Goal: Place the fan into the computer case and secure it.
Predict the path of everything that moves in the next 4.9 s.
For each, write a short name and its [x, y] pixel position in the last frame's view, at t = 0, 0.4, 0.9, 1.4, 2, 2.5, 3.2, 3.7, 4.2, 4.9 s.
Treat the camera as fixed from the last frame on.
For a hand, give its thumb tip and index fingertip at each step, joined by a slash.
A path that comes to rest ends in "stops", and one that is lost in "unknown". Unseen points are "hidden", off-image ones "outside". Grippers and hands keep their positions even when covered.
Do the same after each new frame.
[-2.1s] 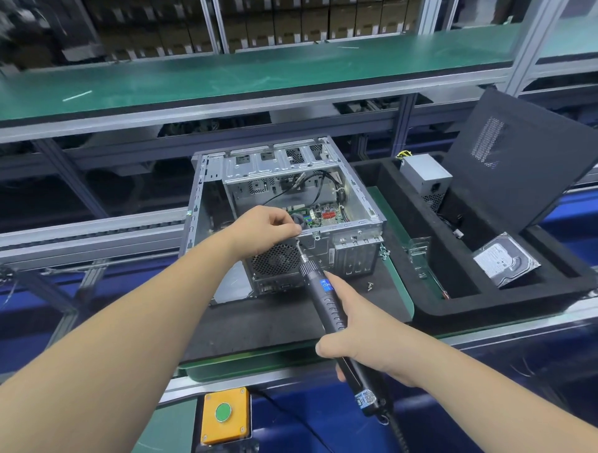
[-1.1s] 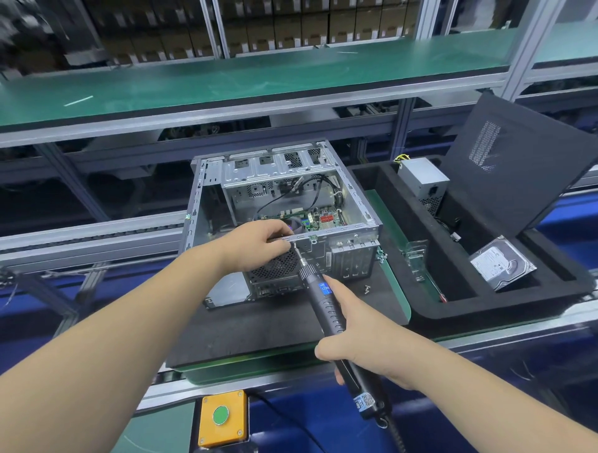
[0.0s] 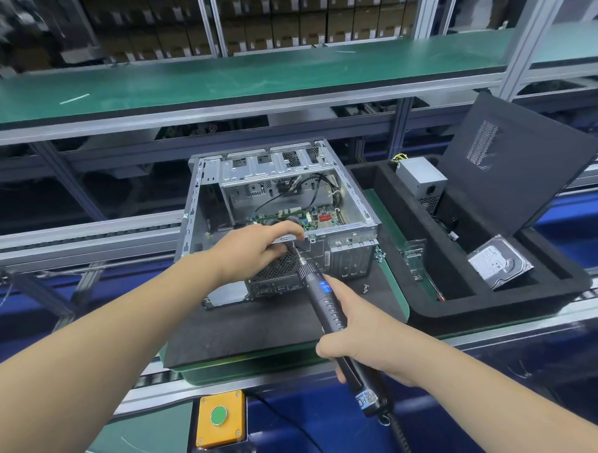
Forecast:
right hand: [318, 348]/[310, 275] [320, 346]/[307, 276] [319, 348]/[307, 275] [317, 348]/[310, 276] [310, 349]/[315, 268] [310, 346]/[315, 266] [314, 344]/[315, 266] [319, 342]/[315, 268] [315, 344]/[314, 267] [311, 314]/[310, 280]

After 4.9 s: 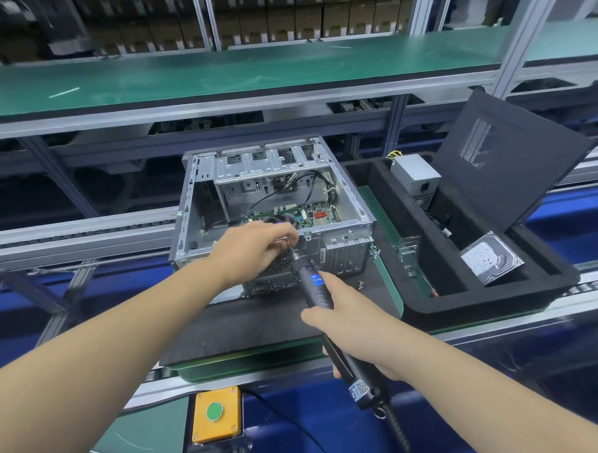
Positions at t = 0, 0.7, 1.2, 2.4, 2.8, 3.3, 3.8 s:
left hand: [282, 244]/[291, 242] [284, 237]/[293, 225] [283, 239]/[290, 226] [281, 245]/[295, 233] [281, 246]/[296, 236] [285, 229]/[292, 233] [285, 228]/[287, 234]
right hand: [306, 311]/[305, 278] [306, 313]/[301, 287] [302, 352]/[304, 264] [298, 351]/[307, 265] [299, 351]/[307, 264] [303, 349]/[307, 263] [305, 349]/[307, 264]

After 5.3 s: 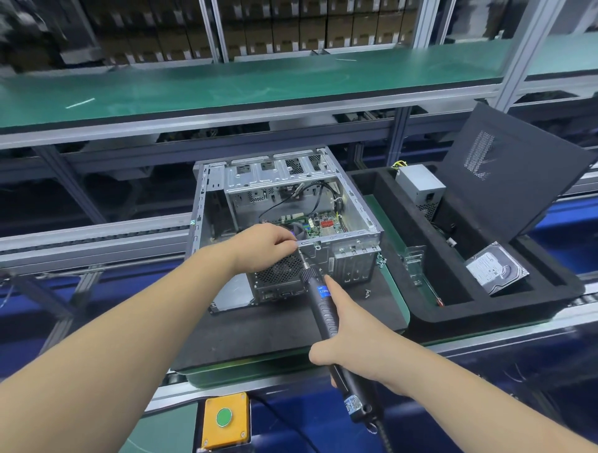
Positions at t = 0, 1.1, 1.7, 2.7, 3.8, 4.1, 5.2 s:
black electric screwdriver: [332, 337] [333, 338] [331, 331] [397, 303] [441, 282] [454, 268] [429, 300]
left hand: [295, 244]/[293, 251] [293, 250]/[292, 250] [292, 249]/[290, 247] [301, 247]/[292, 237] [364, 290]/[361, 295] [350, 253]/[357, 251] [339, 253]/[343, 256]
right hand: [312, 355]/[317, 272] [314, 354]/[318, 273] [317, 343]/[318, 265] [379, 304]/[366, 258] [437, 287]/[406, 265] [439, 271]/[421, 253] [429, 321]/[386, 281]

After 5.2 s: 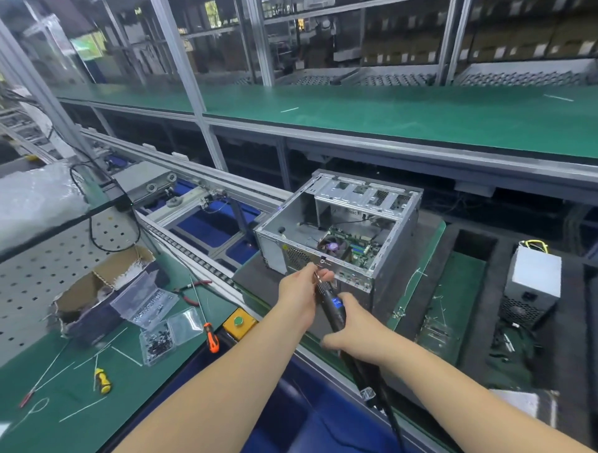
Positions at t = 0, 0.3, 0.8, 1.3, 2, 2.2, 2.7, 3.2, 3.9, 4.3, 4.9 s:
black electric screwdriver: [346, 338] [313, 351] [273, 318] [260, 311] [263, 306] [264, 303] [268, 305] [268, 304] [257, 297] [259, 294] [271, 299]
small silver screw: [315, 267] [306, 286] [293, 263] [274, 247] [277, 245] [279, 243] [282, 247] hidden hidden hidden hidden
left hand: [317, 268]/[319, 272] [309, 287]/[307, 289] [297, 266]/[292, 268] [258, 233]/[264, 238] [291, 238]/[288, 244] [291, 238]/[287, 244] [289, 242]/[289, 245] [287, 247]/[292, 245] [290, 235]/[276, 241] [292, 237]/[276, 243] [287, 239]/[289, 246]
right hand: [323, 343]/[331, 306] [291, 363]/[309, 303] [261, 310]/[281, 278] [253, 294]/[274, 274] [255, 289]/[279, 272] [257, 285]/[280, 270] [261, 287]/[282, 273] [260, 284]/[282, 272] [236, 295]/[282, 263] [240, 290]/[285, 262] [252, 284]/[290, 264]

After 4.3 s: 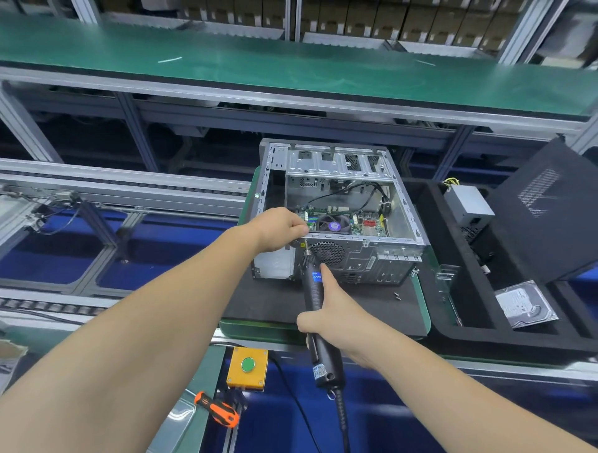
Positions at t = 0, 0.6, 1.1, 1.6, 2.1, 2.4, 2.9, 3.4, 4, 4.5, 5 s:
black electric screwdriver: [318, 316] [338, 315] [381, 313] [480, 346] [479, 332] [485, 321] [470, 298] [450, 293] [442, 295] [436, 299] [440, 306]
left hand: [305, 228]/[291, 242] [304, 232]/[299, 241] [306, 241]/[305, 229] [397, 300]/[396, 301] [394, 291]/[386, 294] [390, 300]/[385, 294] [387, 252]/[392, 256] [371, 231]/[362, 222] [361, 215]/[354, 202] [360, 214]/[352, 202] [363, 214]/[356, 197]
right hand: [297, 324]/[319, 262] [308, 307]/[329, 261] [364, 305]/[360, 284] [466, 342]/[454, 319] [468, 331]/[461, 320] [471, 319]/[463, 309] [460, 293]/[437, 274] [436, 290]/[410, 269] [420, 284]/[407, 268] [415, 289]/[410, 271] [412, 291]/[415, 274]

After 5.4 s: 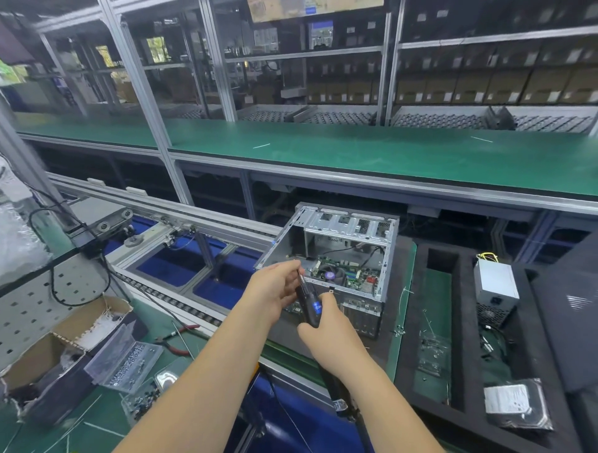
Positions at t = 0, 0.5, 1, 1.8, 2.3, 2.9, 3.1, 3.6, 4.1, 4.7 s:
black electric screwdriver: [322, 344] [305, 377] [290, 374] [298, 363] [298, 361] [300, 361] [301, 361] [301, 362] [301, 360] [317, 359]
small silver screw: [300, 271] [311, 310] [317, 324] [320, 315] [320, 314] hidden hidden hidden hidden hidden
left hand: [301, 264]/[300, 266] [315, 307]/[317, 311] [322, 322]/[320, 327] [323, 314]/[325, 318] [323, 313]/[325, 317] [320, 269]/[320, 270] [338, 281]/[324, 285] [335, 290]/[324, 286] [335, 291]/[324, 286] [324, 276]/[328, 267]
right hand: [302, 325]/[313, 305] [285, 380]/[303, 337] [271, 379]/[304, 333] [282, 368]/[319, 330] [281, 367]/[320, 330] [283, 367]/[322, 332] [284, 367]/[323, 332] [286, 368]/[323, 332] [290, 366]/[322, 328] [302, 355]/[332, 332]

